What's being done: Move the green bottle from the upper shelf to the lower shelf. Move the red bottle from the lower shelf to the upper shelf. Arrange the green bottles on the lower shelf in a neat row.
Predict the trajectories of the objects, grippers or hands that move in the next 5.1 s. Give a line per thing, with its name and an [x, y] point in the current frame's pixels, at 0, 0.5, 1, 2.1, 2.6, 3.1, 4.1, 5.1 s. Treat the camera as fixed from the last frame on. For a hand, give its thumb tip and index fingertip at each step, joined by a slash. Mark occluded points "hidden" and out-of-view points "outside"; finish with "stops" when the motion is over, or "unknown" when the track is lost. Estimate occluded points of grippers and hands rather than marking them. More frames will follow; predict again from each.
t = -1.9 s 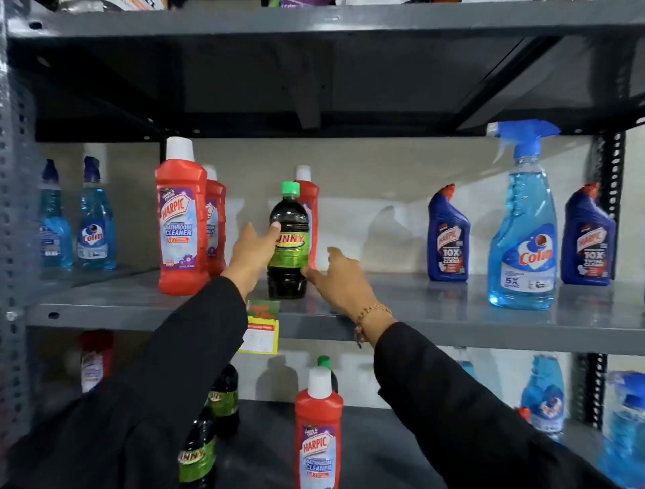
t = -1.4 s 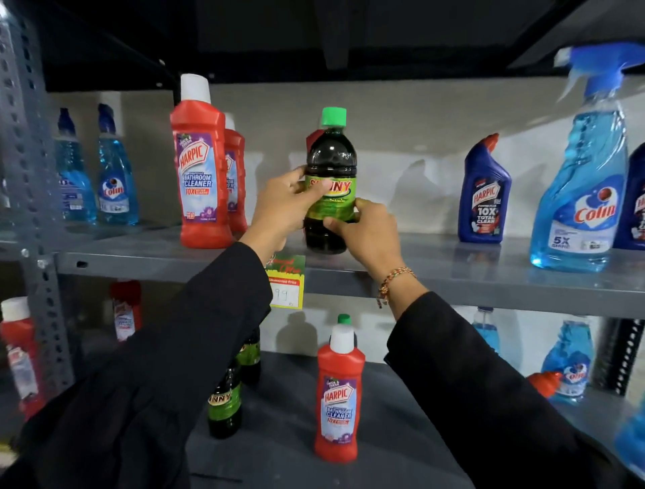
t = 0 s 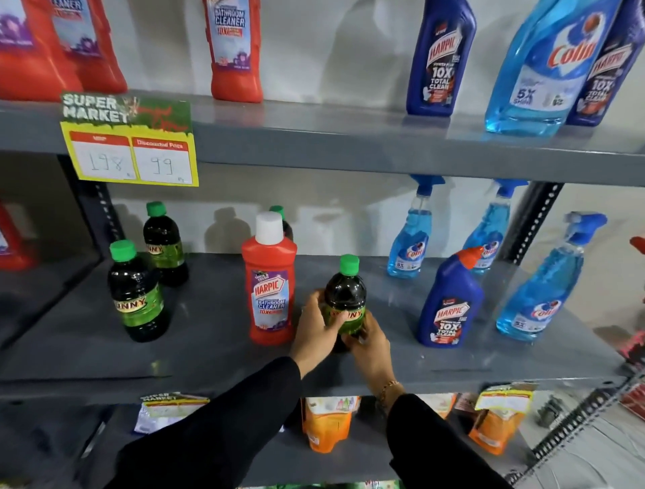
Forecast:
dark Sunny bottle with green cap and label: [345, 302] [345, 303] [345, 303] [345, 303] hidden hidden [346, 292] [269, 292]
red Harpic bathroom cleaner bottle: [269, 281] [269, 281] [270, 281] outside outside outside [223, 54] [223, 54]
left hand: [347, 313]/[328, 291] [301, 301]/[293, 278] [268, 290]/[257, 281] outside outside outside [334, 289]/[306, 262] [271, 290]/[257, 272]
right hand: [346, 340]/[350, 311] [323, 346]/[339, 346] [268, 322]/[279, 295] [249, 28]/outside outside [189, 7]/outside [326, 323]/[360, 281] [269, 316]/[287, 292]

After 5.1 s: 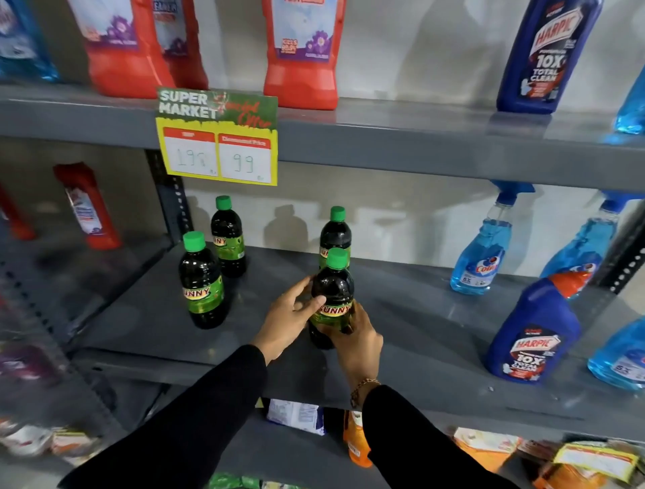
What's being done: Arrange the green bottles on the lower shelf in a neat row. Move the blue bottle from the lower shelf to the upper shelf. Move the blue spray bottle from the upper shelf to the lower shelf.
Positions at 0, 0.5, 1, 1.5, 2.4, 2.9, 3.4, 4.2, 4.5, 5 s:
dark Sunny bottle with green cap and label: [332, 299] [330, 306] [399, 312] stops
dark blue Harpic bottle with orange cap: [534, 331] [534, 331] [534, 331] [536, 332] outside outside [503, 13] [475, 29] stops
light blue Colin spray bottle: [634, 104] [634, 104] [634, 104] [634, 104] [634, 104] [634, 104] [634, 104] outside outside outside
left hand: [329, 295]/[315, 274] [321, 299]/[308, 276] [472, 333]/[461, 319] [550, 329]/[525, 304] outside outside outside outside outside outside/[638, 307]
right hand: [324, 322]/[343, 298] [319, 330]/[340, 302] [496, 355]/[516, 357] [538, 368]/[552, 344] outside [637, 5]/outside [582, 27]/[595, 8] outside outside outside

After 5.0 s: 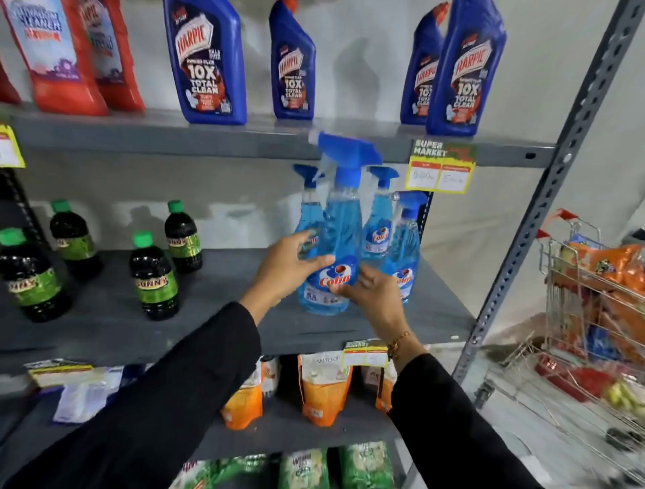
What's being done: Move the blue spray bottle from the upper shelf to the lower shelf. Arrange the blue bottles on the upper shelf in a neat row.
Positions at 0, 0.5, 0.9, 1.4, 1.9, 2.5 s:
dark blue Harpic bottle with orange cap: [205, 50] [205, 50] [205, 50] [205, 50] [205, 50] [273, 58]
light blue Colin spray bottle: [335, 234] [314, 257] [315, 243] [302, 220] stops
left hand: [337, 260]/[320, 235] [318, 278]/[306, 262] [321, 269]/[309, 252] [298, 231]/[296, 220] [189, 21]/[159, 1] [258, 36]/[257, 25]
right hand: [331, 290]/[337, 265] [316, 298]/[321, 283] [317, 289]/[322, 276] [316, 278]/[325, 275] [223, 84]/[246, 49] [282, 91]/[289, 56]

